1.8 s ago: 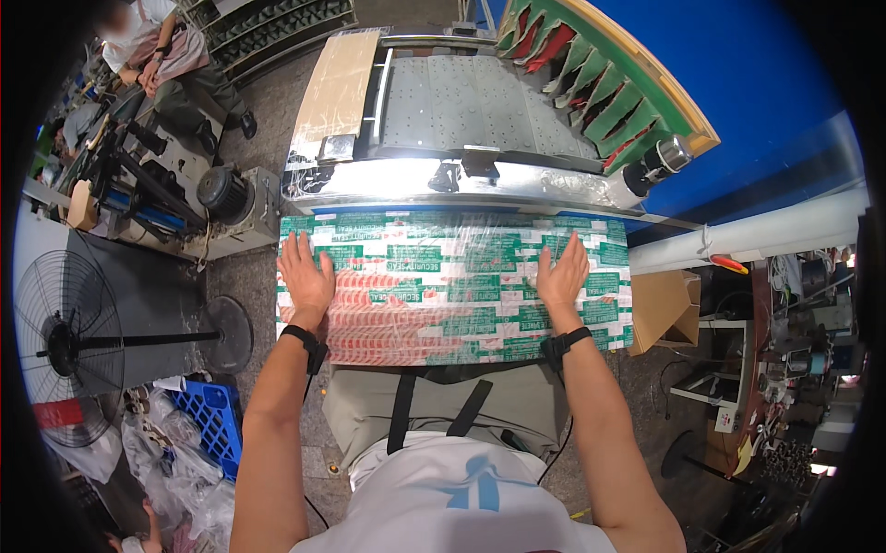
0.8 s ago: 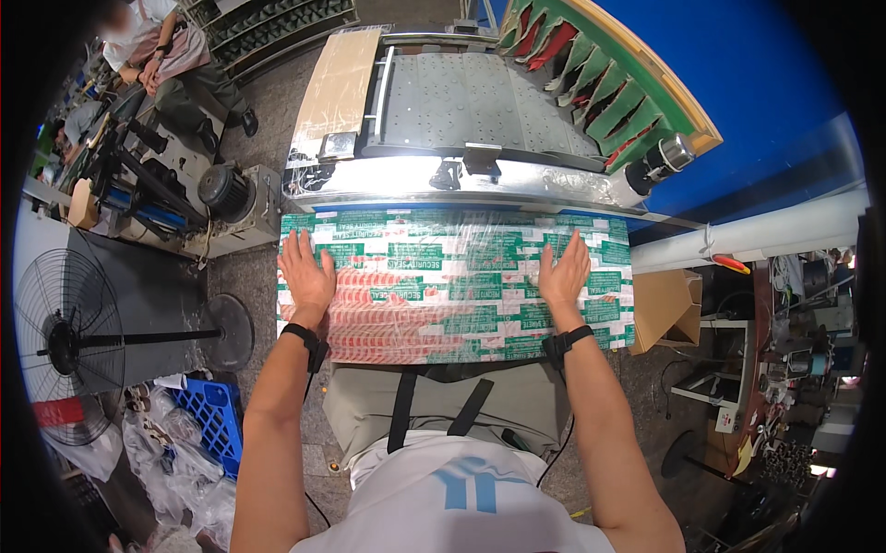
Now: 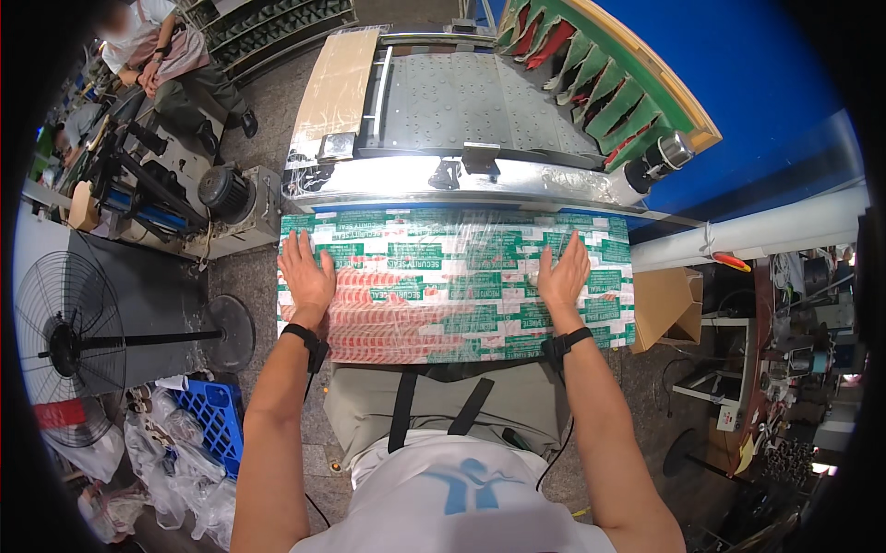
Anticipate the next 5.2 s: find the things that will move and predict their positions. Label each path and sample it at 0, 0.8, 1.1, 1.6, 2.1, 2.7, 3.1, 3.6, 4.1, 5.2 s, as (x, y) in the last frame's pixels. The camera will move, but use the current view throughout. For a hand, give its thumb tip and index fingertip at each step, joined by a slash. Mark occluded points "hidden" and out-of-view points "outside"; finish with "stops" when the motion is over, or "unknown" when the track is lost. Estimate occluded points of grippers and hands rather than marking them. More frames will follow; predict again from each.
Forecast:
small whitish lump: hidden hidden hidden hidden hidden hidden hidden (580, 242) (576, 232) (554, 258)

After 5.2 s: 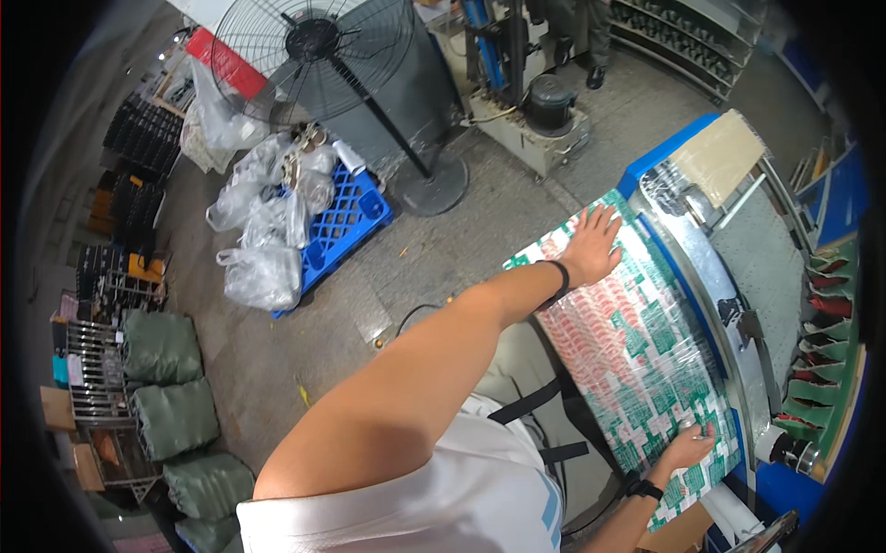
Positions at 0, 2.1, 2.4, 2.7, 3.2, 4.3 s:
right hand: (700, 428)/(710, 428) (687, 423)/(708, 417) (687, 417)/(711, 417) (681, 418)/(707, 419) (684, 413)/(708, 415) (787, 395)/(809, 388)

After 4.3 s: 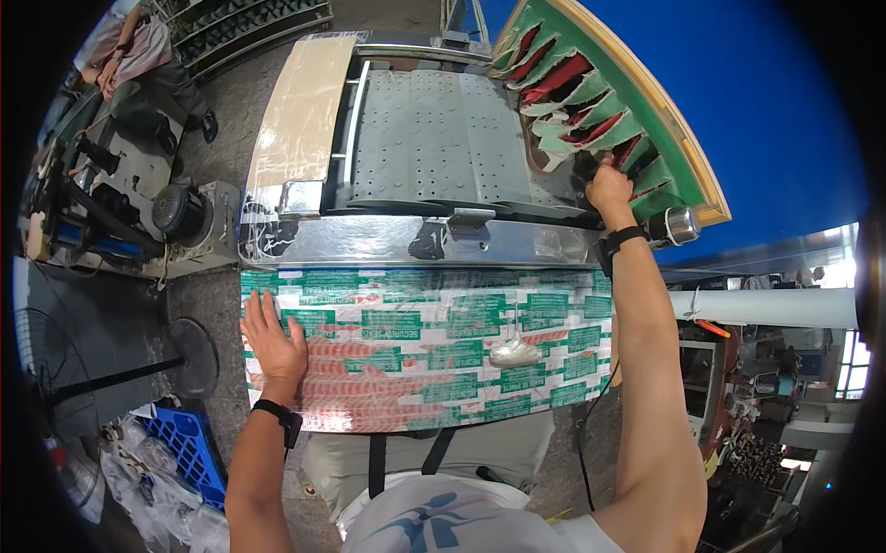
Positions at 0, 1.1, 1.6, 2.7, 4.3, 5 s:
pair of brown suede sneakers: (556, 155) (471, 127) (308, 115) (325, 149) stops
right hand: (591, 183)/(608, 152) (460, 108)/(459, 109) (277, 47)/(283, 68) (513, 318)/(508, 317) (538, 454)/(542, 442) outside

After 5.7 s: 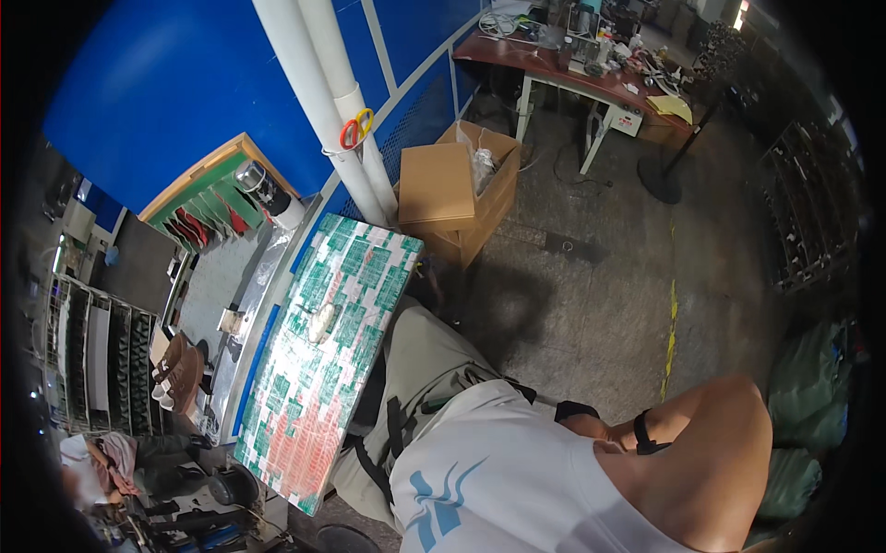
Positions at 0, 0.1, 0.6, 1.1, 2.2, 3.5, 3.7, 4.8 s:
left hand: (308, 538)/(301, 537) (304, 535)/(297, 534) (288, 536)/(280, 534) (270, 524)/(262, 521) (216, 485)/(210, 483) outside outside (267, 432)/(248, 436)
right hand: (703, 550)/(692, 548) (711, 512)/(701, 511) (575, 447)/(562, 444) (585, 455)/(572, 451) (531, 455)/(522, 448) (550, 390)/(546, 391) (550, 368)/(547, 369) (267, 221)/(254, 207)

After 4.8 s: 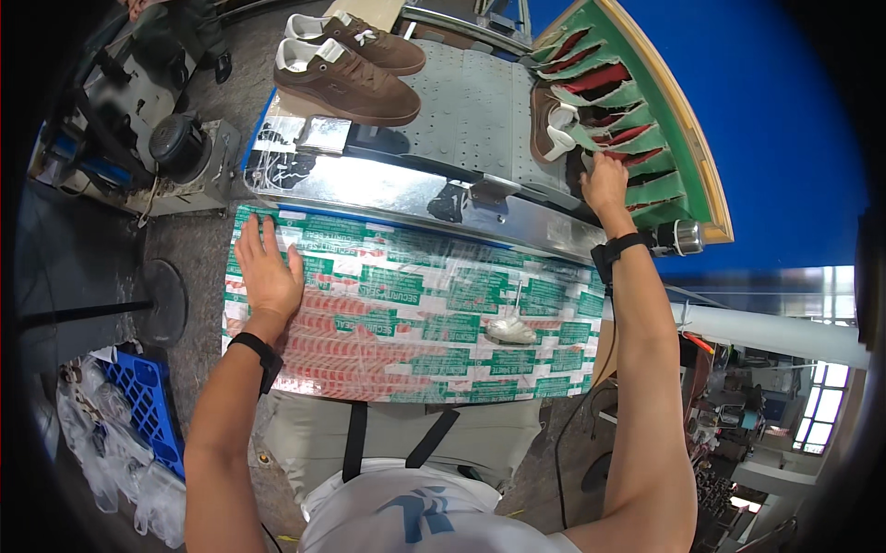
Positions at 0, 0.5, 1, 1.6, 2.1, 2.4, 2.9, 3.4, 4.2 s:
pair of brown suede sneakers: (561, 138) (536, 137) (506, 55) (491, 215) (476, 250) (478, 248) (481, 250) (480, 250) (477, 264)
right hand: (580, 176)/(596, 156) (526, 137)/(529, 126) (566, 31)/(529, 27) (572, 258)/(540, 235) (549, 283)/(516, 265) (546, 281)/(516, 262) (545, 284)/(515, 266) (547, 282)/(515, 264) (583, 262)/(544, 237)

